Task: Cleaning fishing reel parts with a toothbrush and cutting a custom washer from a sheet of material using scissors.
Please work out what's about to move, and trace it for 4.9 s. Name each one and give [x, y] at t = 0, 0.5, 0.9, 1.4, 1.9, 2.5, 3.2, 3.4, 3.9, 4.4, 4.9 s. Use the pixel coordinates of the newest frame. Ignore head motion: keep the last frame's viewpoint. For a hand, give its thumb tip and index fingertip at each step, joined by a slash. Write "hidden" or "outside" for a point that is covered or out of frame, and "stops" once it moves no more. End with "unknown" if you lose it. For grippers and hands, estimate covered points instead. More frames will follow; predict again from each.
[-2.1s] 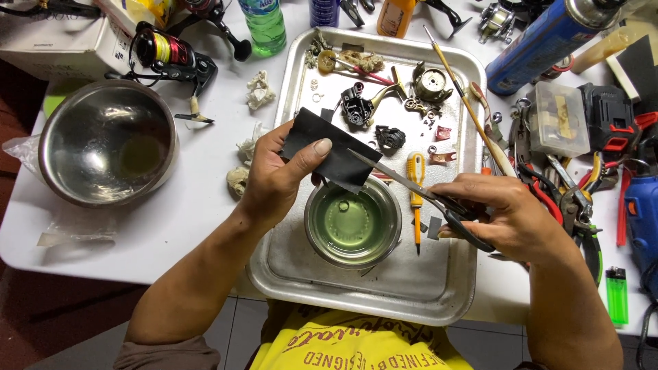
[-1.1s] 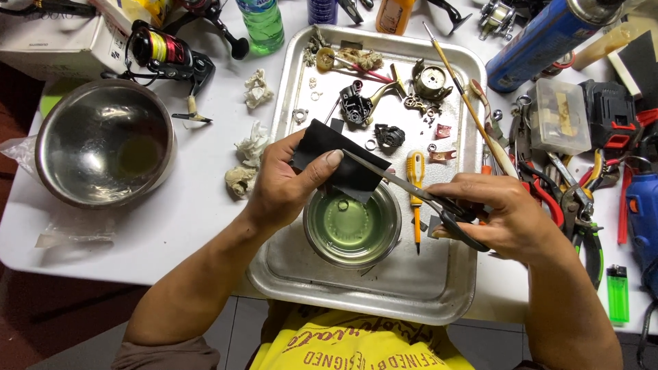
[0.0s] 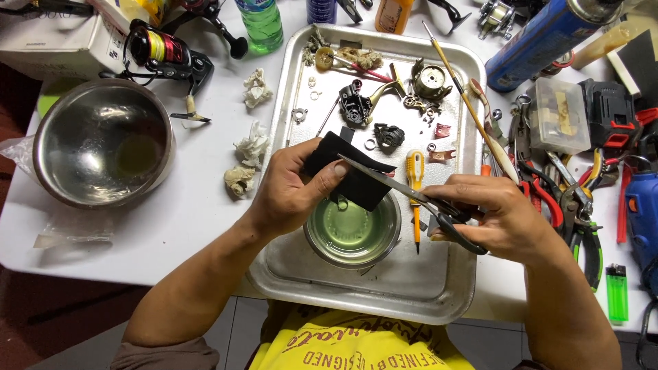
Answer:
black-handled scissors: [419, 198] [415, 197] [411, 199] [402, 199] [400, 199] [450, 135] [464, 116] [500, 114] stops
black sheet of material: [352, 173] [355, 180] [362, 186] [355, 192] [345, 184] [352, 182] [388, 158] [423, 141] [424, 136] [424, 134] [425, 131]
narrow black strip: hidden hidden hidden hidden hidden [364, 165] [293, 109] [255, 89] [252, 86] [243, 81] [229, 63]
left hand: [344, 169]/[355, 163] [346, 173]/[353, 175] [356, 183]/[364, 172] [357, 173]/[365, 166] [342, 149]/[349, 157] [341, 159]/[348, 155] [274, 107]/[273, 97] [241, 83]/[242, 79] [235, 76]/[234, 71] [242, 92]/[240, 72] [235, 73]/[241, 63]
right hand: [435, 237]/[420, 193] [431, 237]/[418, 194] [431, 236]/[415, 195] [419, 231]/[409, 198] [421, 229]/[408, 197] [439, 197]/[435, 150] [432, 171]/[450, 128] [459, 151]/[488, 115] [458, 148]/[487, 112] stops

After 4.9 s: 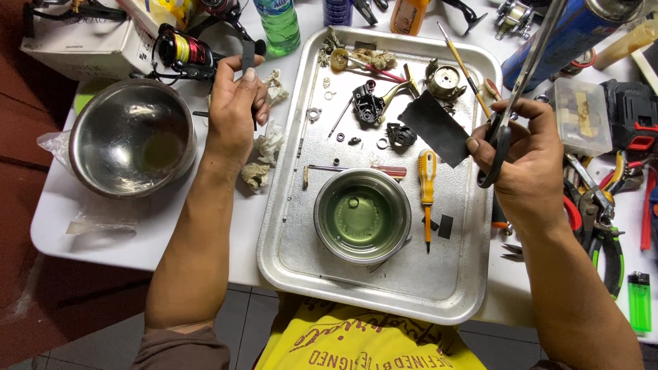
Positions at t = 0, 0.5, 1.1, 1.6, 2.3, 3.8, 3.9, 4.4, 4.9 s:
black-handled scissors: [509, 108] [518, 107] [525, 107] [524, 108] [496, 117] [416, 170] stops
black sheet of material: [436, 128] [442, 126] [449, 122] [449, 122] [418, 139] [354, 125] stops
narrow black strip: [248, 62] [279, 62] [317, 42] [316, 51] [312, 68] hidden hidden hidden hidden
left hand: [253, 72]/[259, 63] [282, 76]/[278, 82] [318, 55]/[305, 54] [319, 70]/[309, 50] [401, 150]/[392, 141] [350, 134]/[357, 117] [350, 134]/[358, 117] [348, 135]/[355, 117] [346, 133]/[352, 118]
right hand: [469, 142]/[501, 110] [477, 140]/[508, 106] [486, 137]/[515, 106] [485, 134]/[515, 104] [455, 153]/[481, 119] [424, 222]/[417, 171] [424, 220]/[417, 169] [423, 215]/[416, 171] [421, 215]/[418, 175]

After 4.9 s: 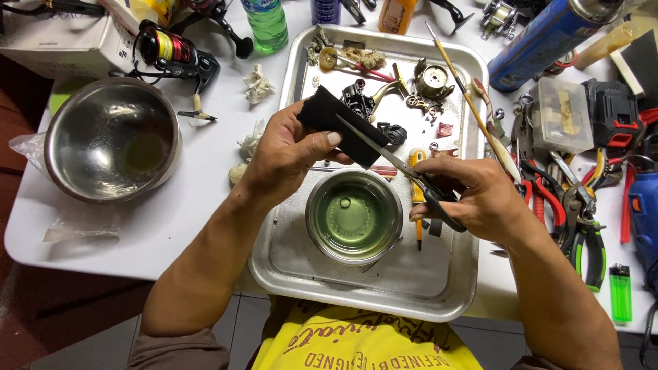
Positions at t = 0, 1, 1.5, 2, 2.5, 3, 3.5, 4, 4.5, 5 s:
black-handled scissors: [404, 166] [401, 178] [449, 155] [449, 142] [446, 141] [431, 156] [429, 159] [433, 170] [427, 174] [426, 173]
black sheet of material: [342, 125] [354, 156] [302, 96] [303, 56] [296, 50] [327, 94] [325, 99] [340, 114] [343, 119] [342, 120]
narrow black strip: hidden hidden [281, 56] [307, 93] [300, 87] [302, 80] [305, 69] stops
left hand: [339, 133]/[345, 118] [353, 149]/[350, 146] [293, 90]/[286, 91] [301, 68]/[296, 67] [298, 67]/[289, 37] [321, 87]/[311, 83] [316, 96]/[302, 93] [330, 111]/[315, 109] [335, 117]/[318, 112] [335, 118]/[318, 113]
right hand: [413, 214]/[410, 174] [408, 221]/[401, 179] [453, 197]/[442, 165] [451, 191]/[448, 159] [448, 193]/[448, 158] [434, 213]/[430, 167] [445, 211]/[438, 163] [448, 219]/[436, 173] [444, 225]/[432, 176] [443, 225]/[433, 176]

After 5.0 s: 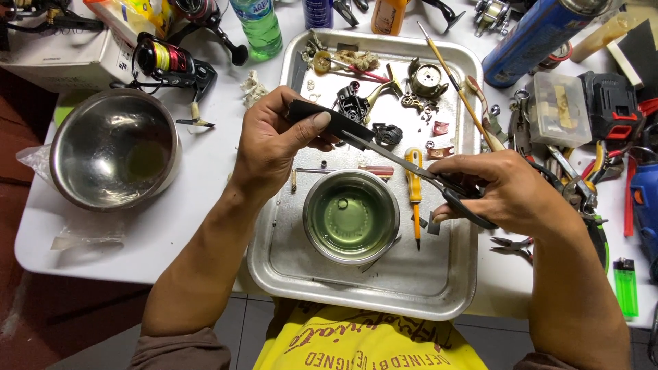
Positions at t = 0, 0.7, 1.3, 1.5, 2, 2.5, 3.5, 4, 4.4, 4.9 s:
black-handled scissors: [421, 172] [426, 170] [430, 177] [435, 177] [437, 181] [431, 183] [422, 182] [424, 175] [418, 178] [414, 175]
black sheet of material: [332, 122] [336, 120] [335, 132] [327, 125] [324, 123] [339, 137] [358, 145] [359, 134] [365, 145] [366, 143]
left hand: [325, 120]/[309, 116] [311, 112]/[303, 106] [314, 120]/[303, 118] [303, 112]/[295, 110] [298, 112]/[290, 109] [318, 127]/[308, 126] [329, 127]/[325, 127] [342, 146]/[348, 137] [346, 154]/[351, 151] [347, 151]/[355, 145]
right hand: [438, 222]/[428, 175] [444, 218]/[437, 168] [449, 227]/[433, 177] [453, 226]/[437, 177] [457, 231]/[435, 181] [451, 230]/[429, 183] [439, 229]/[421, 184] [437, 224]/[424, 179] [433, 226]/[419, 176] [429, 222]/[419, 175]

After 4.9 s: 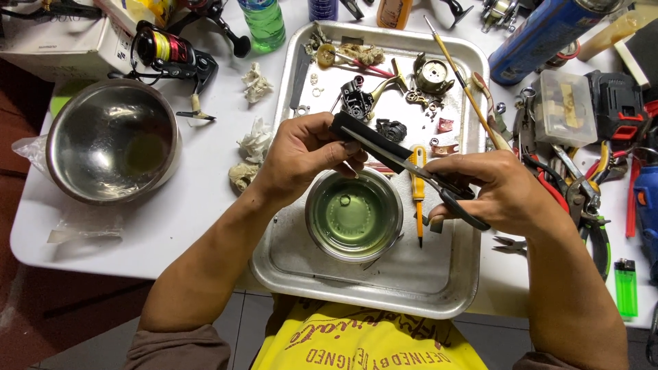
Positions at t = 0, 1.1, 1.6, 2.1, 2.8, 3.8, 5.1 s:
black-handled scissors: [419, 173] [411, 177] [416, 165] [430, 147] [428, 146] [421, 157] [416, 178]
black sheet of material: [372, 140] [378, 159] [331, 104] [315, 97] [310, 84] [356, 91] [338, 163]
left hand: [354, 147]/[361, 141] [365, 151]/[367, 143] [314, 100]/[310, 97] [305, 93]/[302, 92] [300, 77]/[296, 76] [333, 118]/[322, 112] [346, 159]/[368, 128]
right hand: [434, 221]/[424, 173] [424, 218]/[416, 172] [430, 203]/[423, 164] [435, 192]/[438, 148] [432, 192]/[438, 149] [424, 208]/[425, 156] [432, 221]/[423, 173]

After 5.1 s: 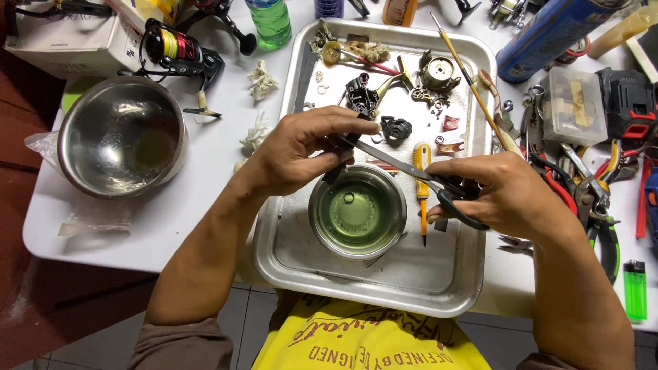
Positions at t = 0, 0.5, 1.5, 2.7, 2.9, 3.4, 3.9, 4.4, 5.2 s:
black-handled scissors: [419, 175] [456, 132] [556, 143] [538, 148] stops
black sheet of material: [341, 159] [303, 75] hidden hidden hidden hidden hidden hidden hidden
small black cut piece: hidden hidden [337, 121] [431, 165] [454, 149] [455, 184] [450, 180] stops
small metal ring bearing: [349, 197] [349, 197] [349, 197] [349, 200] [347, 205] [351, 196] [367, 204] [368, 199] [377, 215]
left hand: [349, 155]/[371, 124] [298, 91]/[305, 54] [331, 127]/[339, 114] [348, 206]/[348, 185] [348, 210]/[339, 190] [349, 211]/[344, 191] [354, 223]/[365, 200] [363, 208]/[374, 190] [372, 228]/[381, 213]
right hand: [436, 219]/[427, 170] [459, 179]/[464, 145] [551, 167]/[574, 145] [440, 173]/[435, 162] [464, 162]/[465, 148] [465, 187]/[460, 175] [453, 175]/[453, 149] [451, 178]/[453, 155] [444, 159]/[446, 143]

